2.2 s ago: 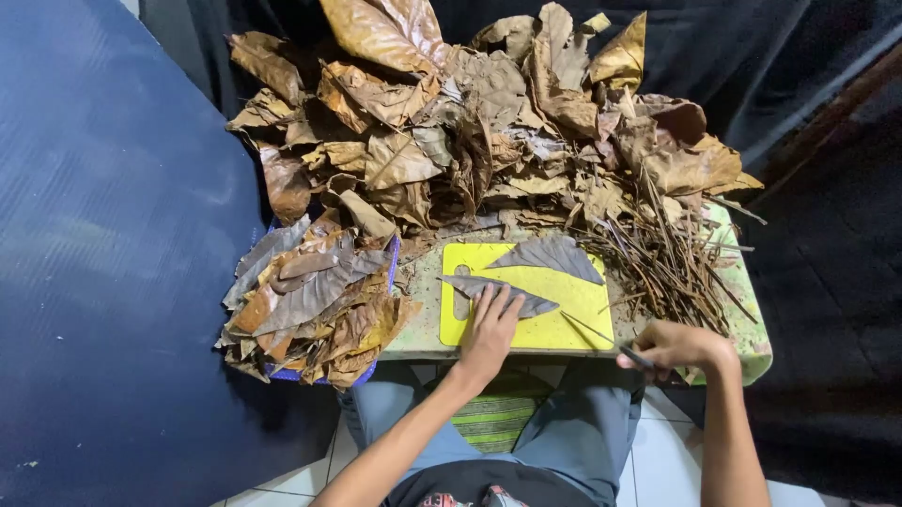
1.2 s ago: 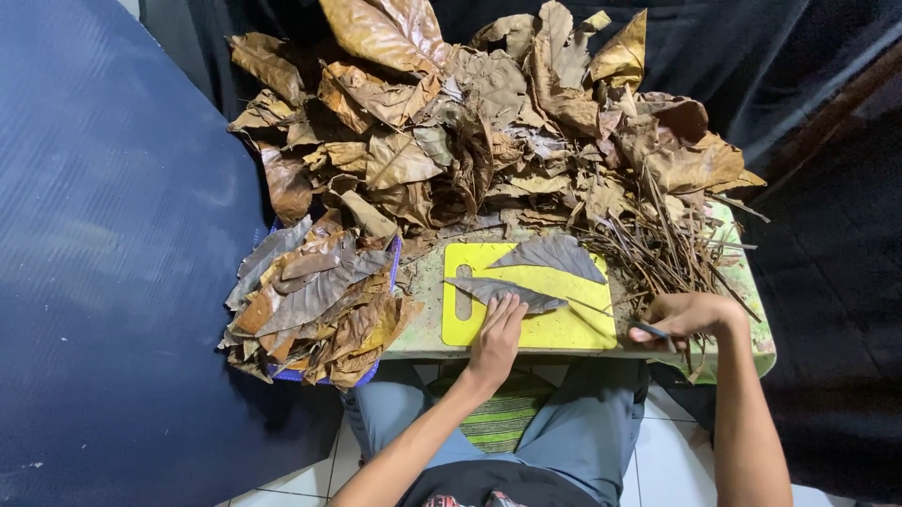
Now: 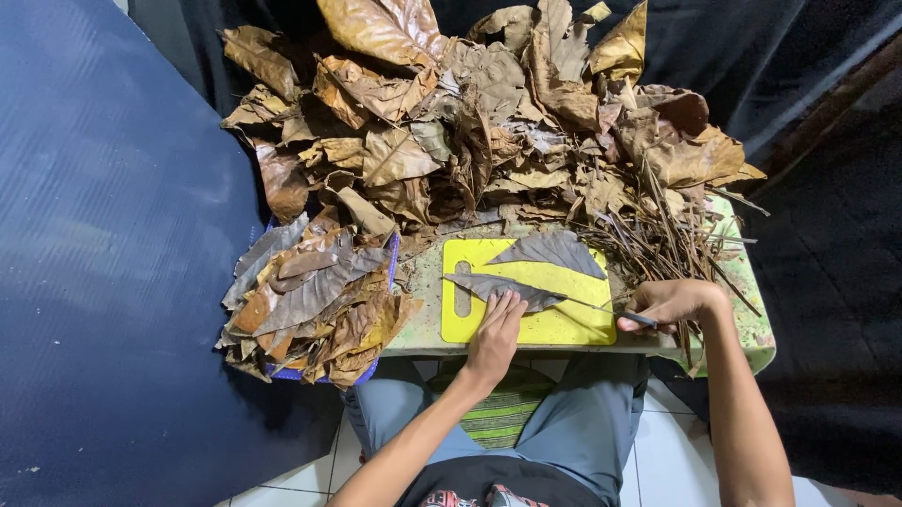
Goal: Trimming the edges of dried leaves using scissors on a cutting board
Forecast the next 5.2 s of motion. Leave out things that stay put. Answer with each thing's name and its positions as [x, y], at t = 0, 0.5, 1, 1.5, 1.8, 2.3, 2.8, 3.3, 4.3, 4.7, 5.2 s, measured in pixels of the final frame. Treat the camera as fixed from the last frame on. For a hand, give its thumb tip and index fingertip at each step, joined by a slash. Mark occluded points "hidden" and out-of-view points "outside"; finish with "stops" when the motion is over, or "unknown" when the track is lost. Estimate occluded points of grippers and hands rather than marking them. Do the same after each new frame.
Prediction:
black-handled scissors: [617, 313] [612, 314] [605, 311] [601, 311] [596, 310] [582, 306] [581, 305] [577, 302] [566, 300] stops
right hand: [622, 329]/[648, 332] [609, 329]/[636, 333] [597, 330]/[628, 333] [598, 328]/[628, 328] [588, 326]/[622, 324] [584, 322]/[607, 324] [583, 317]/[603, 325] [579, 317]/[598, 324] [567, 329]/[599, 323] [573, 330]/[604, 319] [581, 326]/[610, 320]

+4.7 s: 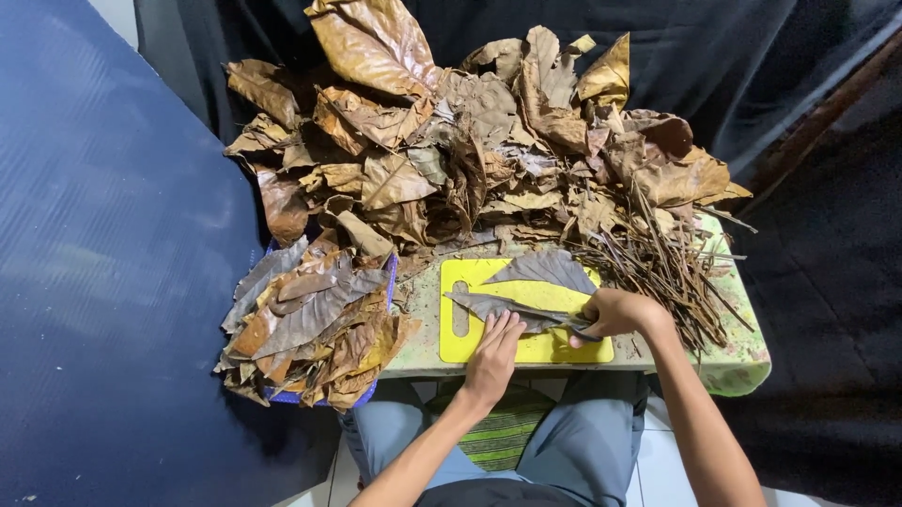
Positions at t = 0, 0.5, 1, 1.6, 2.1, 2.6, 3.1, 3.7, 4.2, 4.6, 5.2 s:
black-handled scissors: [564, 321] [565, 320] [561, 321] [554, 320] [546, 319] [542, 318] [534, 316] [533, 315] [527, 314] [523, 312] [516, 314]
narrow grey leaf half: [503, 308] [504, 308] [504, 309] [503, 310] [502, 311] [503, 311] [512, 322] stops
left hand: [517, 336]/[524, 323] [519, 335]/[525, 323] [519, 336]/[525, 324] [520, 338]/[527, 327] [521, 341]/[530, 328] [521, 341]/[531, 329] [510, 335]/[512, 315] [509, 336]/[503, 312] stops
right hand: [570, 349]/[600, 338] [577, 344]/[605, 339] [574, 342]/[600, 339] [565, 345]/[591, 340] [556, 347]/[588, 335] [555, 342]/[584, 336] [549, 345]/[581, 336] [543, 342]/[576, 332] [537, 342]/[569, 329] [538, 336]/[567, 328] [533, 338]/[561, 326]

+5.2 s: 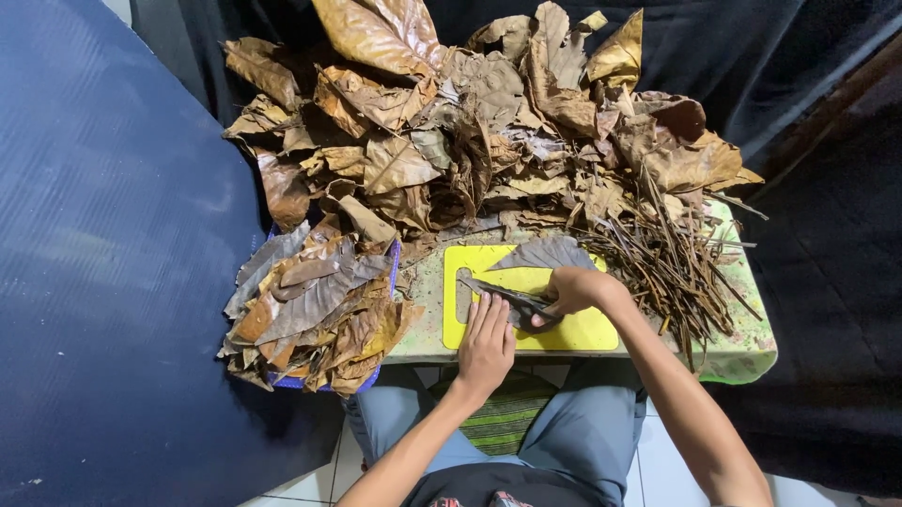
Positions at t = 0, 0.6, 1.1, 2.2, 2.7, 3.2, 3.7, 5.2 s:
black-handled scissors: [521, 300] [515, 297] [511, 295] [502, 290] [515, 293] [547, 290] stops
broad grey leaf half: [548, 253] [548, 253] [548, 253] [548, 253] [548, 253] [548, 253] [548, 253] [530, 248]
right hand: [538, 325]/[567, 313] [540, 313]/[558, 307] [531, 313]/[550, 307] [516, 309]/[532, 298] [533, 310]/[540, 300] [565, 308]/[567, 296] [578, 300]/[578, 292] [537, 271]/[539, 252]

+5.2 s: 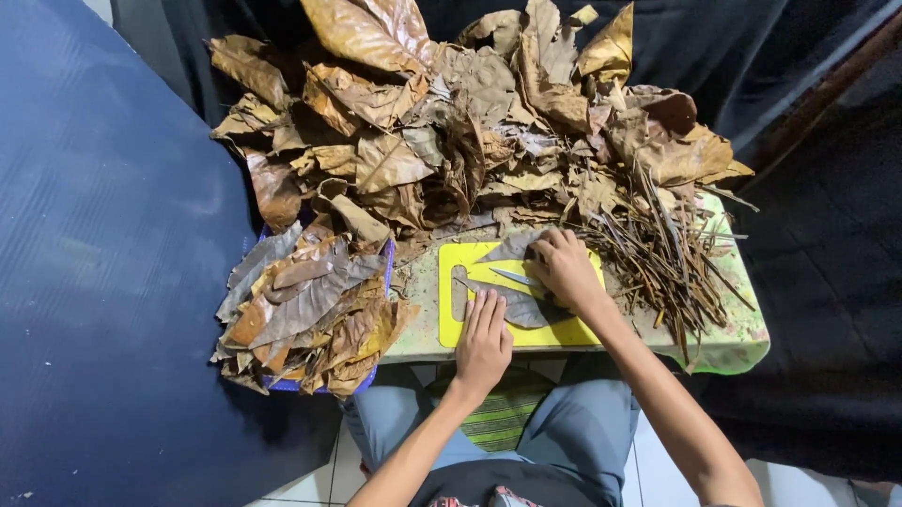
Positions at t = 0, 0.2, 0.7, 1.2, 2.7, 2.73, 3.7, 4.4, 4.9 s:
narrow grey leaf half: [517, 306] [517, 307] [515, 306] [507, 313] [323, 274] [314, 274] [295, 269] hidden hidden
broad grey leaf half: [524, 245] [520, 245] [511, 269] [502, 292] [325, 265] [312, 265] [283, 256] [294, 291] [294, 291]
large glossy brown leaf: [368, 25] [368, 25] [368, 25] [368, 25] [368, 25] [368, 25] [368, 25] [356, 7] outside
left hand: [505, 322]/[505, 300] [506, 324]/[505, 299] [503, 326]/[503, 300] [498, 323]/[501, 310] [326, 287]/[339, 268] [312, 286]/[325, 267] [300, 308]/[300, 280] [342, 78]/[359, 40] [350, 30]/[360, 11]
right hand: [531, 268]/[533, 249] [528, 262]/[531, 242] [523, 268]/[518, 255] [509, 321]/[503, 299] [358, 273]/[330, 259] [345, 272]/[316, 258] [334, 289]/[304, 276] [372, 87]/[374, 51] [371, 41]/[371, 42]

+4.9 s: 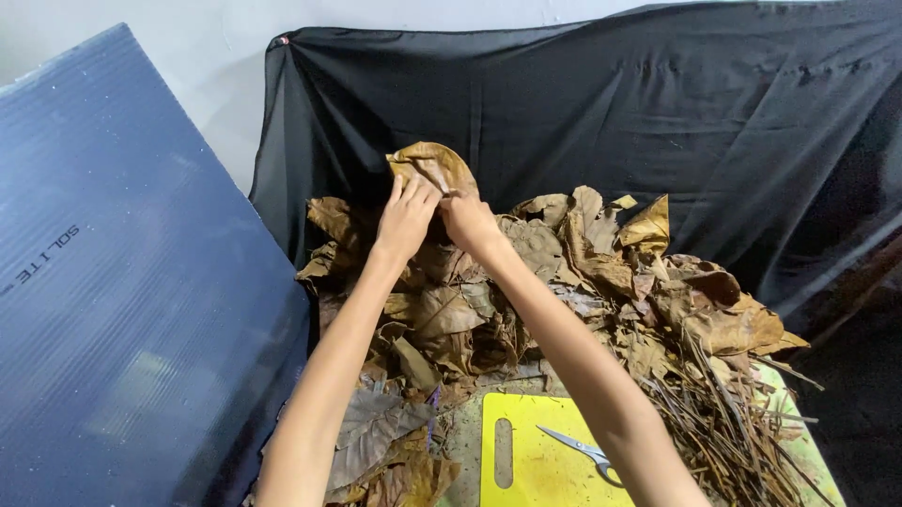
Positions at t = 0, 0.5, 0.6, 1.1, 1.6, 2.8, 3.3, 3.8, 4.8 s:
black-handled scissors: [588, 452] [588, 452] [588, 452] [588, 452] [588, 452] [614, 467] [634, 481] outside outside
large glossy brown leaf: [434, 175] [479, 196] [506, 245] [543, 446] [532, 459] [542, 457] [544, 452] [547, 453] [553, 454]
left hand: [427, 206]/[437, 193] [480, 220]/[491, 204] [504, 285]/[523, 270] [538, 486]/[548, 461] [538, 501]/[539, 479] [537, 466]/[534, 423] [573, 479]/[564, 432] [593, 481]/[588, 439] [588, 493]/[596, 447]
right hand: [441, 210]/[441, 209] [508, 217]/[494, 201] [542, 288]/[521, 270] [569, 468]/[565, 453] [563, 460]/[561, 453] [606, 426]/[603, 417] [637, 480]/[646, 471] outside outside

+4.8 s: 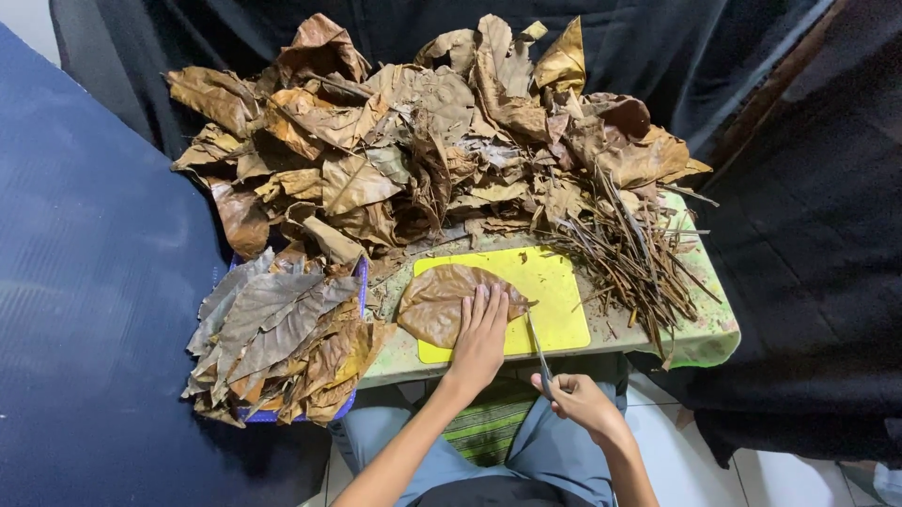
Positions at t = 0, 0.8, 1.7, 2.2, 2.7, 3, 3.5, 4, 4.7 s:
black-handled scissors: [543, 363] [538, 356] [539, 354] [547, 330] [545, 316] [545, 316] [545, 316] [545, 316] [558, 320]
right hand: [536, 377]/[557, 406] [532, 366]/[544, 396] [532, 360]/[549, 388] [555, 357]/[567, 363] [565, 316]/[571, 312] [574, 300]/[569, 298] [642, 235]/[638, 228] [600, 277]/[595, 274] [575, 342]/[583, 339]

